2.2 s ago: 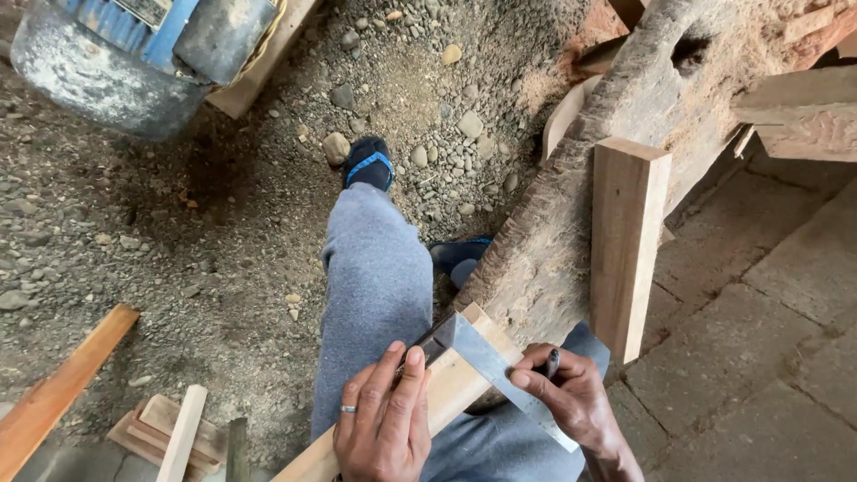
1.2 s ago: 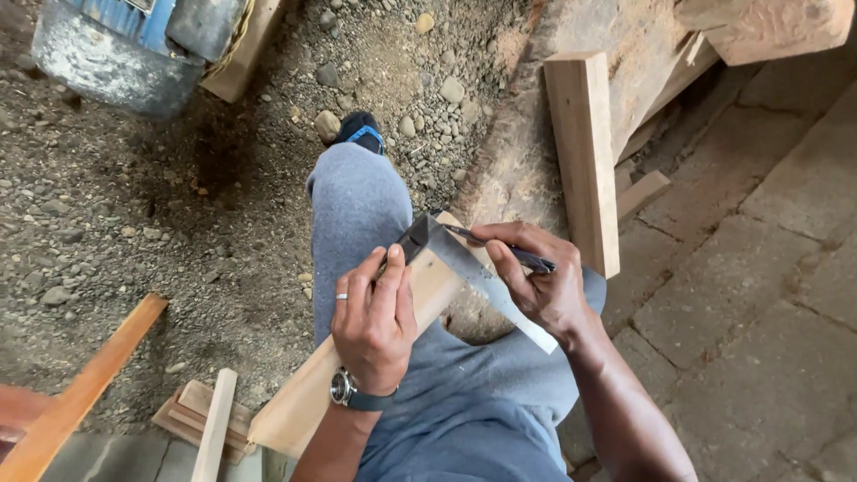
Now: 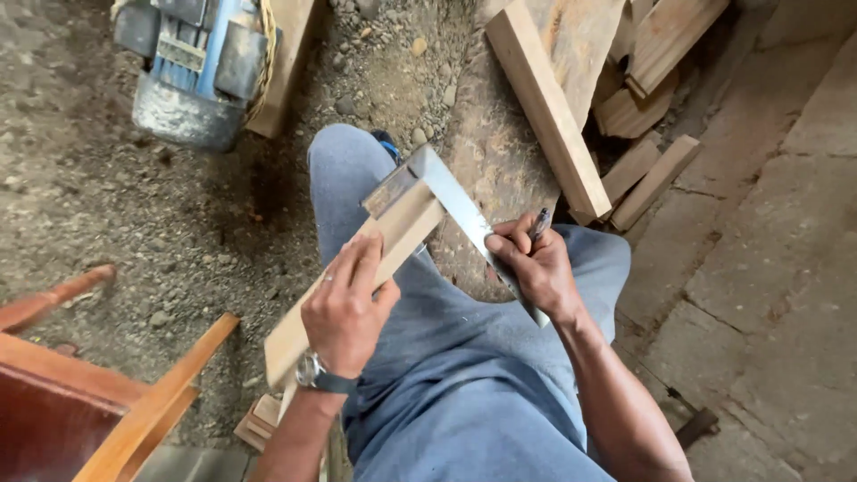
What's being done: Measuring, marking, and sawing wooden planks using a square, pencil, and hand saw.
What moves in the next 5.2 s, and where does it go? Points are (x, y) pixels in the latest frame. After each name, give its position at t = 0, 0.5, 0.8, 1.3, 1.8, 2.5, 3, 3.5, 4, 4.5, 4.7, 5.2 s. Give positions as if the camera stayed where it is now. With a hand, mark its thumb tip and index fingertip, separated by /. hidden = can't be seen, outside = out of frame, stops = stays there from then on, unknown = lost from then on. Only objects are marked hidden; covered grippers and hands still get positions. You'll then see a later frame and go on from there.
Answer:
metal try square: (462, 212) (447, 222) (445, 222) (439, 219) (454, 220) (438, 206) (442, 207) (639, 139) (582, 210) (578, 242) (608, 258) (685, 239)
dark pen: (538, 228) (513, 242) (509, 230) (509, 226) (537, 208) (504, 226) (485, 236) (638, 190) (601, 234) (590, 256) (623, 278) (684, 285)
pale wooden plank: (351, 284) (371, 259) (363, 260) (359, 255) (358, 260) (363, 259) (370, 261) (415, 170) outside (567, 75) (627, 195) (627, 195)
pale wooden plank: (549, 110) (549, 110) (549, 110) (549, 110) (549, 110) (549, 110) (549, 110) (551, 112) (545, 147) (546, 172) (539, 166) (536, 85)
left hand: (382, 273)/(374, 232) (395, 248)/(381, 207) (396, 254)/(398, 229) (393, 251)/(397, 227) (392, 248)/(393, 217) (391, 245)/(390, 212) (394, 244)/(389, 208) (398, 170)/(420, 117) (595, 34)/(617, 41) (566, 139)/(606, 100) (543, 203)/(581, 157) (529, 140)/(549, 59)
right hand: (497, 241)/(523, 250) (480, 248)/(511, 257) (476, 241)/(506, 246) (468, 227)/(495, 237) (568, 196)/(519, 186) (463, 217)/(468, 197) (465, 246)/(478, 223) (603, 198)/(637, 185) (599, 235)/(611, 216) (604, 249)/(605, 227) (622, 268)/(633, 254) (678, 273)/(687, 267)

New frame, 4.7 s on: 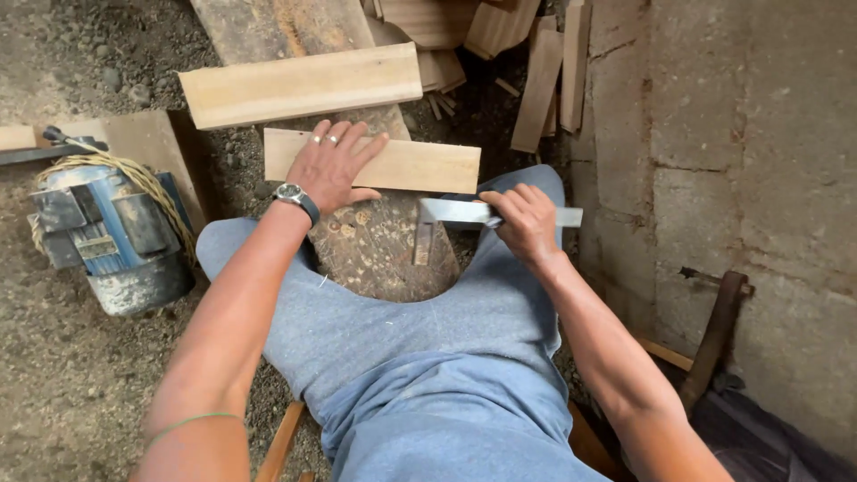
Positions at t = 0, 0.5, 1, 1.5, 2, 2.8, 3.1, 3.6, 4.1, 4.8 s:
metal try square: (466, 212) (499, 156) (489, 199) (451, 289) (398, 127) (400, 103) (401, 103) (405, 109) (396, 99) (394, 101)
dark pen: (493, 221) (534, 199) (523, 224) (520, 288) (460, 198) (450, 175) (451, 172) (458, 171) (478, 127) (447, 125)
pale wooden plank: (375, 161) (301, 106) (331, 112) (339, 170) (339, 170) (336, 176) (334, 174) (334, 172) (329, 174) (323, 184)
left hand: (382, 198)/(383, 137) (319, 159)/(265, 90) (322, 171)/(295, 94) (425, 315)/(437, 297) (430, 215)/(421, 188) (407, 193)/(418, 154) (409, 193)/(416, 154) (405, 193)/(417, 154) (407, 193)/(411, 149) (406, 196)/(409, 151)
right hand: (491, 209)/(482, 194) (517, 193)/(524, 180) (513, 221)/(513, 207) (514, 276)/(500, 266) (432, 198)/(429, 190) (424, 167)/(422, 169) (426, 165)/(423, 168) (433, 162)/(429, 165) (463, 110)/(457, 103) (431, 123)/(429, 112)

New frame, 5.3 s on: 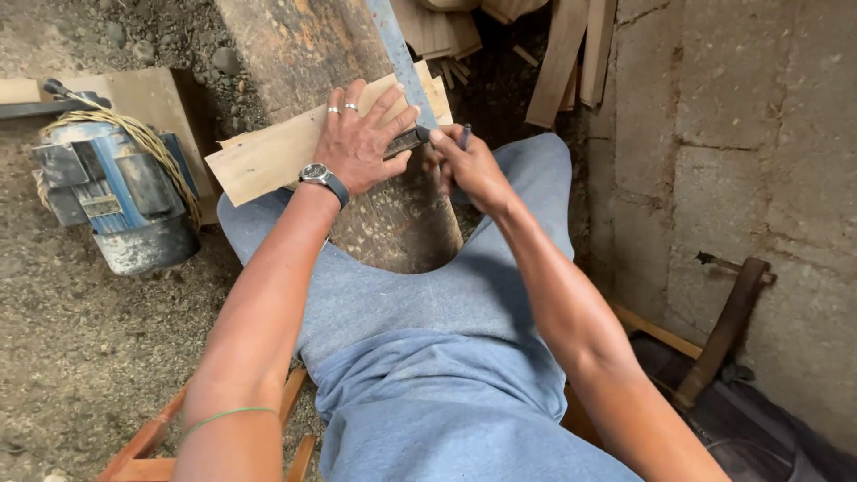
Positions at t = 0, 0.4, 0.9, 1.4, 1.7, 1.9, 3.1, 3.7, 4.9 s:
metal try square: (404, 64) (469, 76) (407, 57) (417, 62) (417, 66) (416, 66) (416, 67) (409, 66) (412, 73)
dark pen: (465, 138) (521, 156) (474, 142) (472, 147) (473, 150) (472, 149) (473, 148) (506, 150) (482, 121)
pale wooden plank: (321, 135) (325, 139) (337, 163) (355, 161) (352, 164) (352, 164) (349, 163) (340, 166) (330, 164)
left hand: (409, 162)/(415, 112) (380, 161)/(349, 91) (399, 159)/(390, 112) (422, 157)/(432, 118) (424, 160)/(434, 120) stops
right hand: (439, 137)/(431, 144) (489, 142)/(478, 147) (443, 135)/(434, 145) (446, 134)/(434, 146) (449, 134)/(435, 145) (446, 136)/(434, 145) (447, 133)/(433, 146) (526, 115)/(492, 139) (449, 108)/(450, 101)

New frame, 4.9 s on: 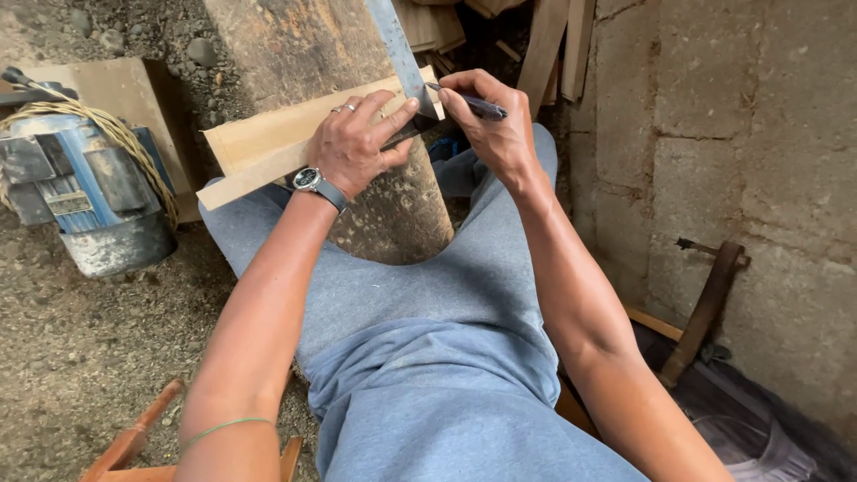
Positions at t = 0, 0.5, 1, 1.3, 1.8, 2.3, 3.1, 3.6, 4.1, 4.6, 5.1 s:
metal try square: (402, 56) (401, 59) (457, 65) (507, 55) (573, 65) (519, 143) (457, 138) (473, 121) stops
dark pen: (474, 103) (463, 116) (537, 159) (564, 174) (585, 193) (549, 184) (508, 109) (543, 155) (531, 181) (530, 176) (489, 152)
pale wooden plank: (319, 150) (318, 149) (325, 138) (208, 154) (316, 133) (359, 123) (391, 136) stops
left hand: (409, 145)/(418, 106) (407, 149)/(403, 109) (250, 150)/(277, 153) (250, 170)/(177, 147) (419, 130)/(416, 75) (432, 131)/(440, 76) (440, 148)/(442, 137) (446, 127)/(448, 116) stops
right hand: (441, 90)/(442, 83) (429, 120)/(429, 135) (505, 153)/(501, 163) (536, 158)/(525, 163) (564, 173)/(549, 174) (530, 178)/(524, 195) (471, 112)/(465, 102) (534, 139)/(512, 141) (524, 183)/(512, 192) (526, 181)/(502, 183) (502, 173)/(496, 161)

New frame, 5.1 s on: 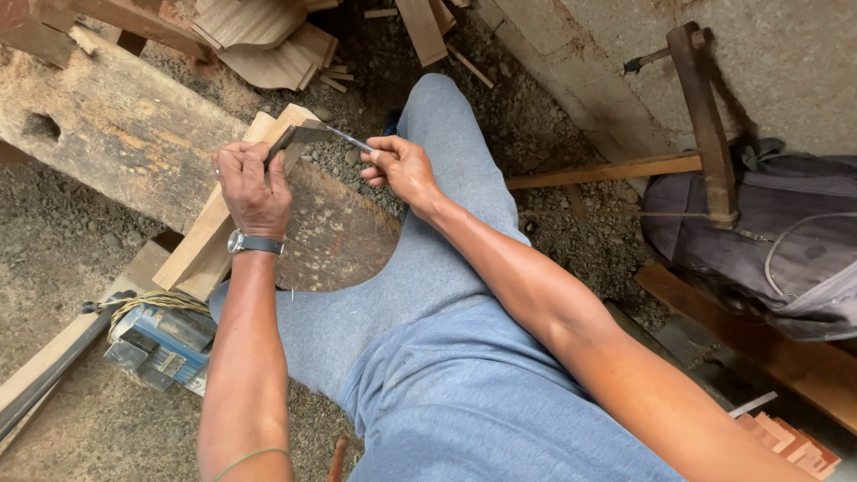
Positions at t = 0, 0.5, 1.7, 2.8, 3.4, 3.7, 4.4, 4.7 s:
metal try square: (303, 134) (301, 135) (349, 80) (311, 127) (312, 127) (311, 125) (315, 166) (356, 261)
dark pen: (352, 141) (337, 139) (386, 100) (371, 126) (348, 135) (344, 131) (463, 157) (399, 243)
pale wooden plank: (236, 197) (235, 196) (225, 174) (241, 180) (244, 179) (243, 178) (246, 165) (246, 165)
left hand: (280, 153)/(268, 148) (282, 152)/(269, 148) (281, 185)/(203, 127) (290, 154)/(279, 146) (290, 153)/(278, 144) (290, 154)/(278, 146) (285, 210)/(269, 203) (317, 308)/(323, 301)
right hand: (375, 149)/(369, 141) (372, 145)/(360, 138) (369, 114)/(369, 127) (356, 138)/(365, 145) (361, 144)/(360, 139) (355, 141)/(353, 141) (446, 183)/(450, 178) (401, 273)/(406, 242)

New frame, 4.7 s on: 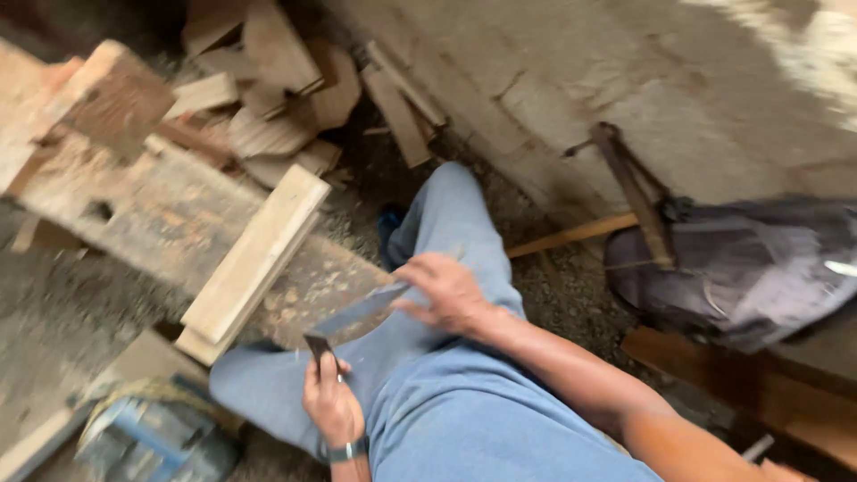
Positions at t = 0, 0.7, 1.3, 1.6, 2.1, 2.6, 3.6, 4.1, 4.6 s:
metal try square: (359, 311) (401, 271) (401, 263) (399, 266) (402, 267) (411, 275) (187, 206) (195, 219) (195, 219)
dark pen: (399, 278) outside hidden hidden hidden hidden hidden hidden hidden
left hand: (324, 355)/(328, 350) (344, 319)/(349, 312) (347, 293)/(351, 295) (348, 295)/(351, 298) (351, 297)/(355, 304) (347, 330)/(347, 321) (363, 468)/(361, 467) (404, 453)/(400, 456) (345, 420)/(343, 424)
right hand: (402, 305)/(405, 276) outside outside outside outside unknown

